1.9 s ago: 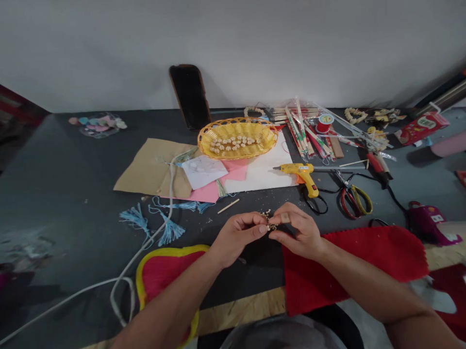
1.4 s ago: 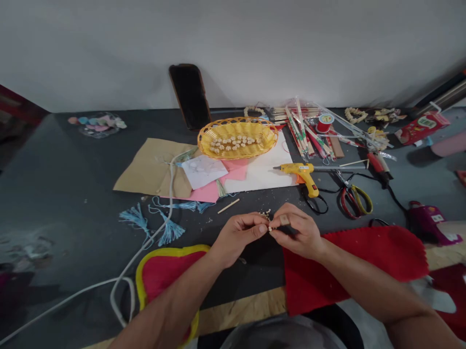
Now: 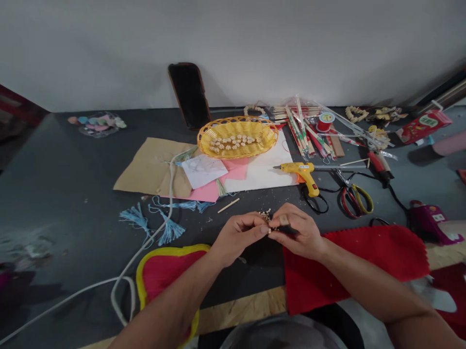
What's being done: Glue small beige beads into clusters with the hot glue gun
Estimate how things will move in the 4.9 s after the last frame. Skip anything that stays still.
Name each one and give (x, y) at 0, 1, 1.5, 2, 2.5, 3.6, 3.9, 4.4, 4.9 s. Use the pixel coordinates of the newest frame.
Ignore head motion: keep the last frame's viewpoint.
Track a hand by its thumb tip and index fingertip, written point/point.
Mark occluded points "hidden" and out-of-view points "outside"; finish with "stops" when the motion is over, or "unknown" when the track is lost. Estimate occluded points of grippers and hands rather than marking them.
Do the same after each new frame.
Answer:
yellow hot glue gun: (301, 172) (301, 172) (301, 172) (301, 172) (301, 172) (301, 172) (301, 171) (305, 168) (318, 198)
small beige bead cluster: (269, 229) (269, 228) (268, 227) (269, 228) (270, 229) (264, 221) (259, 216) stops
left hand: (270, 227)/(269, 238) (270, 226)/(269, 236) (269, 227)/(272, 232) (269, 229)/(271, 231) (269, 229)/(270, 235) (264, 220)/(265, 223) (259, 215)/(260, 217) (258, 215)/(259, 218) (258, 216)/(259, 222)
right hand: (270, 234)/(270, 228) (271, 232)/(270, 228) (270, 230)/(269, 227) (272, 230)/(272, 228) (271, 232)/(273, 231) (291, 207)/(288, 202) (310, 178)/(312, 176) (310, 176)/(308, 176) (325, 211)/(303, 213)

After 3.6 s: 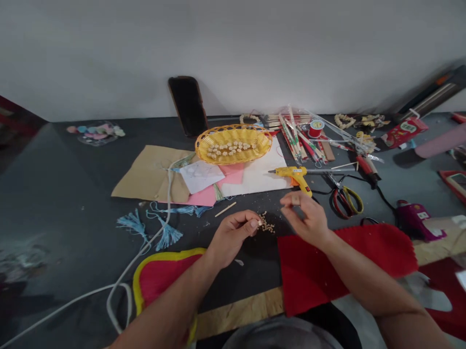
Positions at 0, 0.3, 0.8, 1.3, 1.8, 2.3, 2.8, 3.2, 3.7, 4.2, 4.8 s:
yellow hot glue gun: (296, 175) (295, 175) (298, 171) (309, 198) (300, 209) (298, 211) stops
right hand: (285, 208)/(283, 204) (304, 181)/(306, 179) (304, 179)/(302, 179) (316, 211)/(297, 214) (309, 220)/(291, 211) (307, 222)/(288, 213) stops

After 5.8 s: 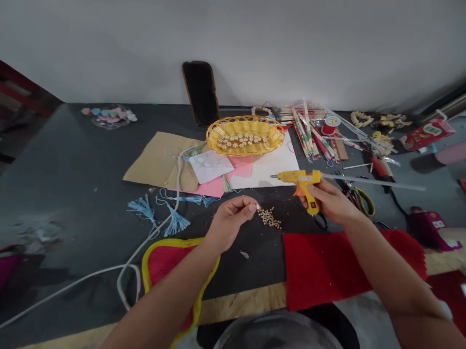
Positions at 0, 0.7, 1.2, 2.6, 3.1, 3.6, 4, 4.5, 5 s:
yellow hot glue gun: (304, 181) (286, 164) stops
small beige bead cluster: (258, 207) (259, 208) (262, 211) (271, 225) (273, 227) (274, 225) stops
left hand: (256, 206)/(257, 209) (258, 207)/(258, 211) (262, 211)/(261, 216) (275, 222)/(271, 230) (277, 225)/(273, 232) (276, 222)/(274, 229) (275, 222)/(275, 228) (275, 222)/(275, 230) (275, 222)/(277, 226)
right hand: (305, 186)/(301, 189) (285, 220)/(279, 221) (283, 223)/(279, 223) (280, 225)/(277, 227) (279, 228)/(275, 229) (276, 230)/(276, 225) (277, 227)/(276, 225) stops

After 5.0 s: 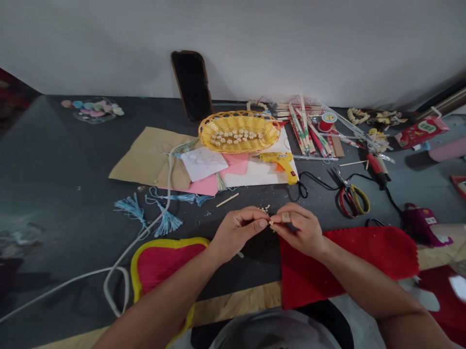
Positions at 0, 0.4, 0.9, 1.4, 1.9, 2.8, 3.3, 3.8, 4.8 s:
left hand: (271, 222)/(272, 225) (270, 223)/(271, 227) (272, 223)/(271, 228) (272, 223)/(271, 229) (271, 223)/(272, 224) (263, 213)/(258, 232) (272, 229)/(269, 227) (266, 219)/(265, 228) (273, 229)/(271, 231)

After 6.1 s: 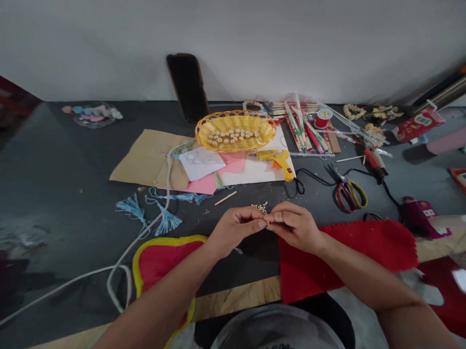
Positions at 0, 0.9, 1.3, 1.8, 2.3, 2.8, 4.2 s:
small beige bead cluster: (267, 222) (267, 222) (267, 222) (268, 222) (267, 223) (245, 201) (234, 192)
left hand: (269, 222)/(267, 226) (268, 221)/(268, 227) (267, 221)/(268, 226) (268, 224)/(265, 228) (267, 225)/(266, 227) (246, 204)/(245, 205) (235, 193)/(232, 195)
right hand: (269, 227)/(263, 221) (271, 223)/(269, 223) (272, 223)/(268, 223) (266, 231)/(267, 224) (269, 227)/(266, 223) (306, 196)/(303, 184) (297, 214)/(291, 210)

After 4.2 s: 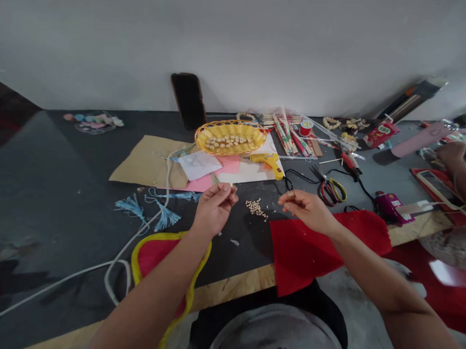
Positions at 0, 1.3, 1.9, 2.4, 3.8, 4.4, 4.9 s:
small beige bead cluster: (231, 185) (242, 195) (243, 197) (247, 199) (239, 192) stops
left hand: (232, 186)/(229, 188) (242, 196)/(242, 197) (243, 200)/(243, 201) (247, 201)/(246, 201) (239, 192)/(238, 196) stops
right hand: (286, 204)/(281, 202) (273, 172)/(276, 167) (270, 180)/(267, 178) (259, 194)/(256, 197) (285, 187)/(294, 202) (282, 208)/(277, 212) (276, 210)/(276, 216)

